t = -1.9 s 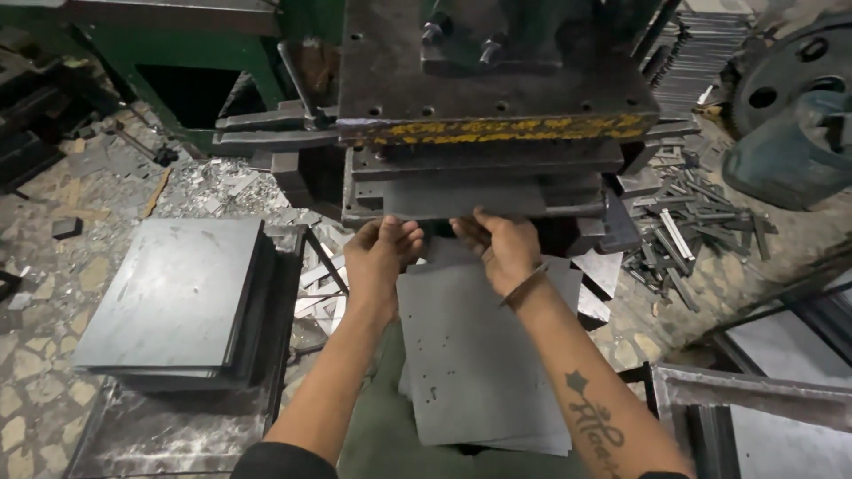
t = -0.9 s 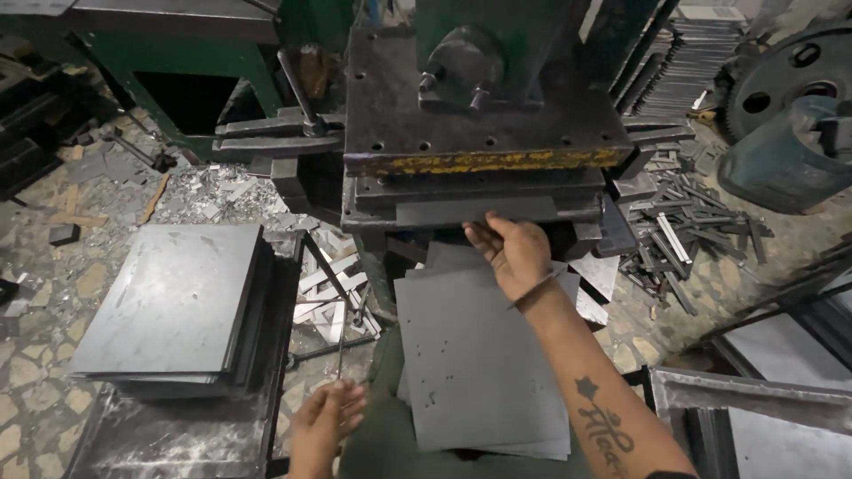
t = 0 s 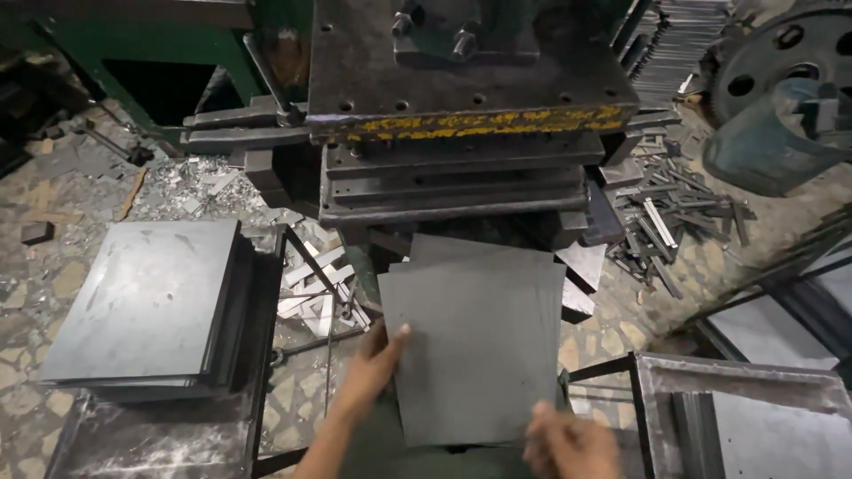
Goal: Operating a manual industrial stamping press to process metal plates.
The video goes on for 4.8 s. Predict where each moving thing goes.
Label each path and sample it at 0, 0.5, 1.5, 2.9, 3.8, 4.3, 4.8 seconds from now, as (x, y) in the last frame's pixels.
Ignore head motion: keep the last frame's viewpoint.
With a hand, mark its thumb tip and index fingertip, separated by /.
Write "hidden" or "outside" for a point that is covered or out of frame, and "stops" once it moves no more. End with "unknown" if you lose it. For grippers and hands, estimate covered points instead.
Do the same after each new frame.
grey metal plate: (146, 298) (146, 298) (146, 298) (146, 298) (146, 298) (142, 314) (101, 301)
left hand: (401, 332)/(394, 324) (413, 301)/(399, 330) (408, 292)/(402, 294) (407, 315)/(411, 315) (229, 377)/(178, 357) (230, 321)/(162, 322) (138, 348)/(127, 322)
right hand: (539, 416)/(540, 435) (536, 346)/(532, 349) (533, 334)/(527, 336) (525, 334)/(526, 345) (548, 342)/(562, 329) (558, 352)/(558, 346) (532, 349)/(530, 333)

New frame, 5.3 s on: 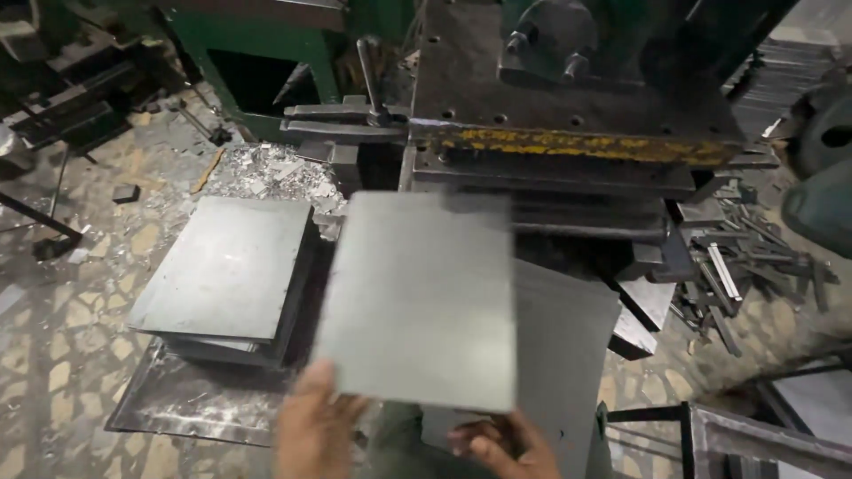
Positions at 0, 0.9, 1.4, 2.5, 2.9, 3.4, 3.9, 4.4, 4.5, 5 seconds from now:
grey metal plate: (421, 298) (520, 203) (539, 205) (555, 261) (525, 361) (524, 376) stops
grey metal plate: (226, 266) (226, 266) (226, 266) (226, 266) (221, 275) (224, 304) (464, 301) (523, 255) (526, 229) (516, 200)
left hand: (322, 371)/(343, 358) (431, 213)/(439, 217) (447, 214)/(457, 218) (326, 242)/(339, 244) (304, 313)/(248, 289) (123, 332)/(134, 332) (373, 349)/(396, 341) (437, 265)/(452, 268) (447, 223)/(448, 234) (439, 213)/(443, 214)
right hand: (483, 437)/(479, 398) (546, 216)/(547, 227) (561, 218)/(564, 229) (558, 300)/(530, 316) (527, 463)/(513, 457) (537, 449)/(518, 456) (504, 397)/(499, 370) (560, 319)/(545, 328) (564, 268)/(558, 269) (543, 211)/(550, 216)

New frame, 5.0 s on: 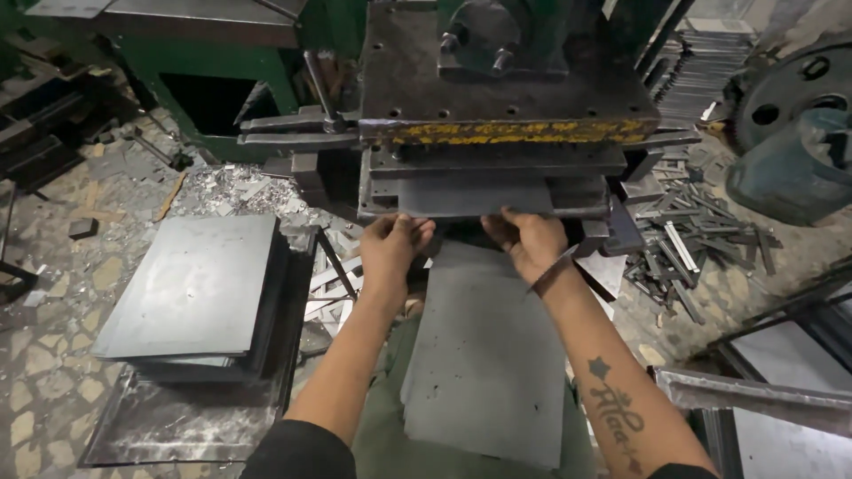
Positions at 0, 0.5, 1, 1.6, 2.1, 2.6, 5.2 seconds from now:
grey metal plate: (473, 197) (473, 196) (476, 200) (476, 199) (477, 195) (475, 205) (495, 358)
grey metal plate: (190, 285) (190, 285) (190, 285) (190, 285) (190, 285) (190, 285) (358, 314)
left hand: (401, 217)/(407, 217) (399, 217)/(407, 218) (400, 221)/(407, 220) (412, 226)/(421, 225) (415, 220)/(425, 222) (414, 225)/(429, 232) (257, 382)/(288, 359)
right hand: (503, 205)/(511, 210) (504, 208)/(507, 212) (496, 200)/(509, 209) (534, 222)/(522, 212) (533, 203)/(535, 198) (528, 216)/(534, 211) (445, 392)/(428, 389)

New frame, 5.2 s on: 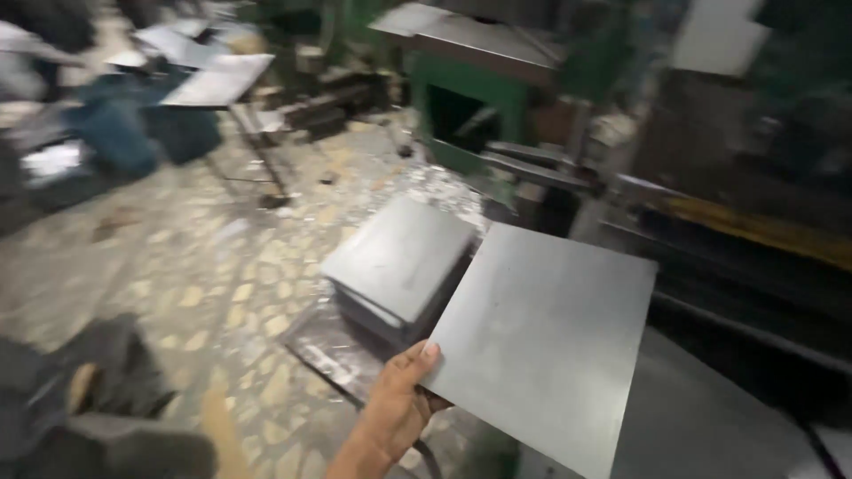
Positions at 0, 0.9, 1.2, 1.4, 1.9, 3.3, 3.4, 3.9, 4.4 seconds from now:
grey metal plate: (546, 339) (681, 274) (685, 275) (695, 278) (700, 281) (710, 288) (711, 287) (671, 415) (646, 461)
left hand: (432, 350)/(456, 344) (606, 260)/(590, 259) (614, 257)/(606, 259) (622, 261)/(614, 265) (626, 261)/(616, 267) (641, 262)/(634, 276) (641, 263)/(629, 268) (560, 468)/(566, 462) (461, 241)/(445, 223)
right hand: (571, 456)/(550, 441) (729, 311)/(742, 311) (734, 312)/(747, 314) (743, 317)/(754, 318) (747, 318)/(758, 318) (760, 316)/(766, 318) (763, 314)/(766, 319) outside outside

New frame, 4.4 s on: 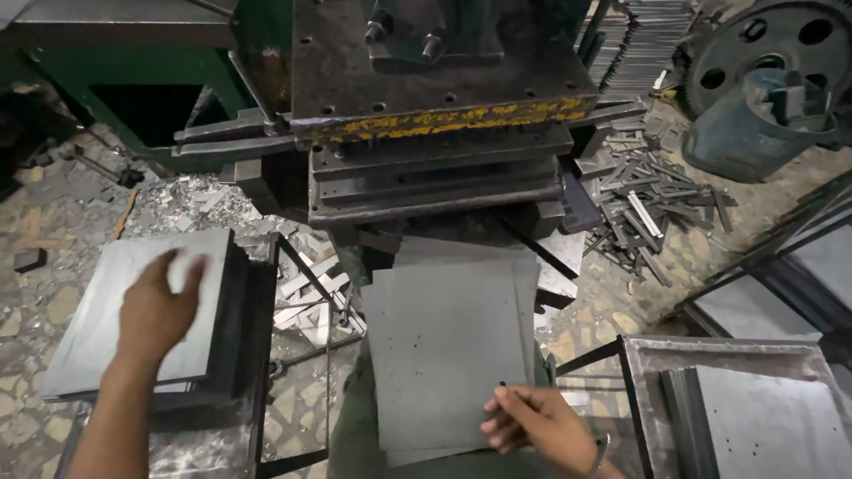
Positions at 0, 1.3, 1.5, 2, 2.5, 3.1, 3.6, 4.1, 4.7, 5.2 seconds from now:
grey metal plate: (140, 310) (112, 323) (60, 325) (375, 301) (428, 220) (413, 186) (422, 189) (426, 186) (433, 193) (449, 308)
left hand: (202, 267)/(178, 256) (181, 340)/(154, 320) outside (294, 373)/(312, 357) (344, 232)/(362, 240) (347, 208)/(340, 214) (359, 208)/(348, 217) (362, 207)/(376, 218) (337, 217)/(349, 228) (193, 321)/(153, 314)
right hand: (503, 391)/(488, 414) (491, 401)/(479, 416) (487, 406)/(474, 419) (426, 411)/(425, 371) (464, 252)/(465, 253) (438, 198)/(440, 202) (451, 197)/(456, 199) (452, 199)/(458, 200) (458, 194)/(462, 195) (483, 393)/(476, 401)

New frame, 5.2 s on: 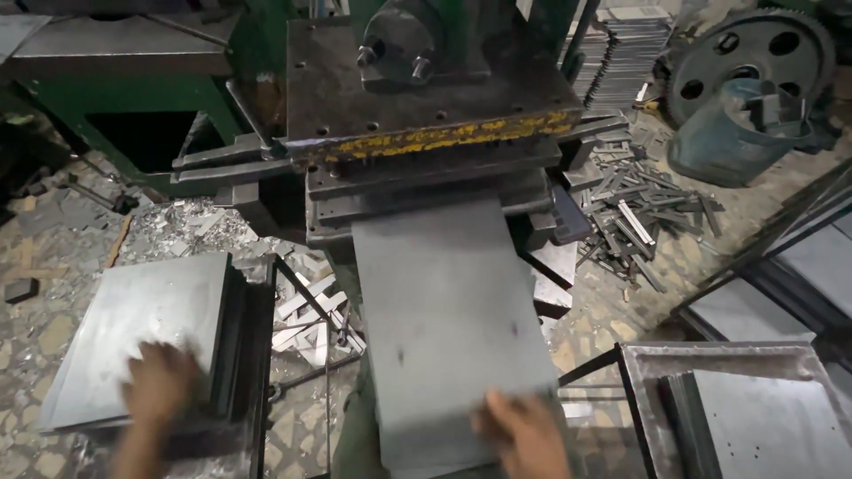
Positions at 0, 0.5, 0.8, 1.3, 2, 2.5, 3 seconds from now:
grey metal plate: (453, 319) (446, 373) stops
grey metal plate: (137, 335) (107, 344) (230, 350) (412, 234) (405, 204) (425, 205) (429, 203)
left hand: (197, 341)/(156, 335) (175, 436)/(162, 402) (191, 465)/(170, 418) (341, 274)/(342, 266) (336, 227)/(345, 231) (356, 226)/(359, 232) (360, 224)/(371, 231)
right hand: (490, 403)/(483, 412) (497, 446)/(491, 467) (454, 448)/(440, 442) (460, 272)/(457, 275) (443, 213)/(447, 215) (462, 210)/(468, 211) (466, 212)/(473, 213)

